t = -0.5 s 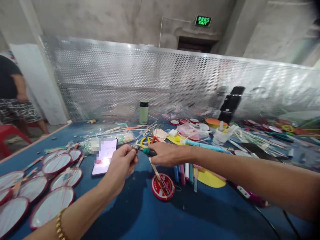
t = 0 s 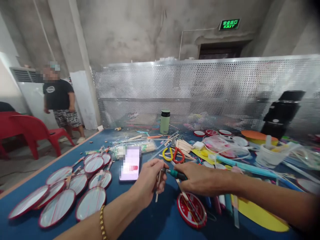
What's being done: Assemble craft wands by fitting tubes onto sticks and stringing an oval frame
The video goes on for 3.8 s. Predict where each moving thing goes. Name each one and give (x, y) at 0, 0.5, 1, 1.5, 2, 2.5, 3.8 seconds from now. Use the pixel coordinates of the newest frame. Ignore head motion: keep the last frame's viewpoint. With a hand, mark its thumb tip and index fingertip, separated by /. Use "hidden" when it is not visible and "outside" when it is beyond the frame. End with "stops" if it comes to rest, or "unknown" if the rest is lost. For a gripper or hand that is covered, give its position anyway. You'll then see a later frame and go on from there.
thin wooden stick: (158, 184) (162, 187) stops
left hand: (167, 161)/(168, 167) (171, 163)/(170, 169) (171, 164)/(170, 171) stops
right hand: (183, 187)/(178, 183) (184, 187)/(183, 184) (185, 188)/(183, 184) (186, 189)/(184, 184) (187, 191)/(183, 186) stops

